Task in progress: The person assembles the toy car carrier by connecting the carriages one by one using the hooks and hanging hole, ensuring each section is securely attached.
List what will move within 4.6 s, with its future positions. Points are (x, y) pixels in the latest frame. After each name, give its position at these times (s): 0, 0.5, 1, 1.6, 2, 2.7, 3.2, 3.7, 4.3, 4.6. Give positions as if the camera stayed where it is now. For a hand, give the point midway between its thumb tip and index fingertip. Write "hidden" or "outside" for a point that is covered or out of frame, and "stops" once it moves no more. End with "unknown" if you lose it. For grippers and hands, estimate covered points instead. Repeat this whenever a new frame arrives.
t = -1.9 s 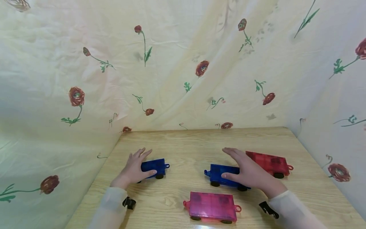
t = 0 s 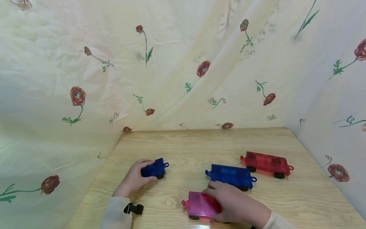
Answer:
pinkish-red toy carriage: (210, 206) (204, 201) (199, 194) (195, 184) (194, 179) (194, 178) (194, 178) (195, 178) (191, 177) (189, 177)
left hand: (162, 169) (161, 168) (160, 168) (160, 169) (163, 170) (166, 173) (168, 174) (168, 176) (164, 177) (163, 177)
right hand: (210, 209) (204, 203) (200, 194) (197, 184) (197, 180) (196, 179) (196, 179) (197, 179) (198, 178) (201, 177)

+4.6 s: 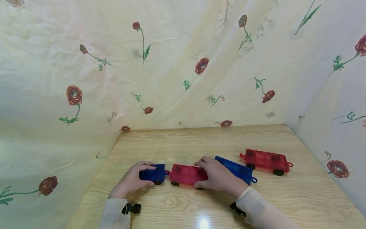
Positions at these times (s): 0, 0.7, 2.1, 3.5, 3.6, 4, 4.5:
blue toy carriage: (148, 173) (145, 174) (139, 174) (139, 174) (139, 174) (137, 174) (135, 176)
pinkish-red toy carriage: (189, 176) (186, 176) (179, 175) (179, 176) (179, 176) (178, 176) (176, 176)
left hand: (162, 175) (159, 176) (153, 176) (190, 175) (192, 176) (191, 177) (189, 177)
right hand: (200, 175) (218, 169) (233, 171) (232, 171) stops

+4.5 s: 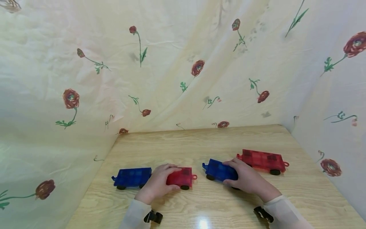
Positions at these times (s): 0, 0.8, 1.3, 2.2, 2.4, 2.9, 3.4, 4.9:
blue toy carriage: (225, 172) (223, 174) (222, 175) (219, 180) stops
right hand: (228, 173) (227, 174) (225, 176) (221, 180) stops

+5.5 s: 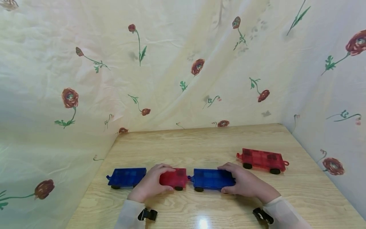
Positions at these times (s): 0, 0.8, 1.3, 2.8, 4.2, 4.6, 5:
blue toy carriage: (128, 177) (123, 177) (121, 177) (117, 177) stops
pinkish-red toy carriage: (168, 177) (163, 177) (161, 177) (156, 176) stops
blue toy carriage: (213, 179) (208, 179) (205, 179) (200, 179) stops
red toy carriage: (262, 160) (262, 160) (262, 160) (262, 161) (257, 165) (255, 167) (252, 169)
left hand: (181, 179) (176, 179) (174, 179) (176, 170) (213, 179) stops
right hand: (224, 178) (247, 161) (261, 157) (268, 161) (261, 165) (259, 167) (256, 168)

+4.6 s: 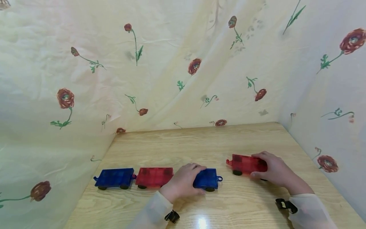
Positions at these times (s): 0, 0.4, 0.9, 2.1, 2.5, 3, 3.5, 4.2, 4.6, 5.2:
red toy carriage: (252, 166) (249, 168) (246, 169) (240, 171) (240, 171) (240, 171) (240, 170) (240, 172) (241, 172) (246, 172)
left hand: (212, 180) (211, 179) (211, 177) (211, 175) (210, 175) (210, 175) (209, 176) (209, 176) (207, 175) (184, 175)
right hand: (256, 166) (253, 167) (250, 168) (244, 170) (244, 171) unknown

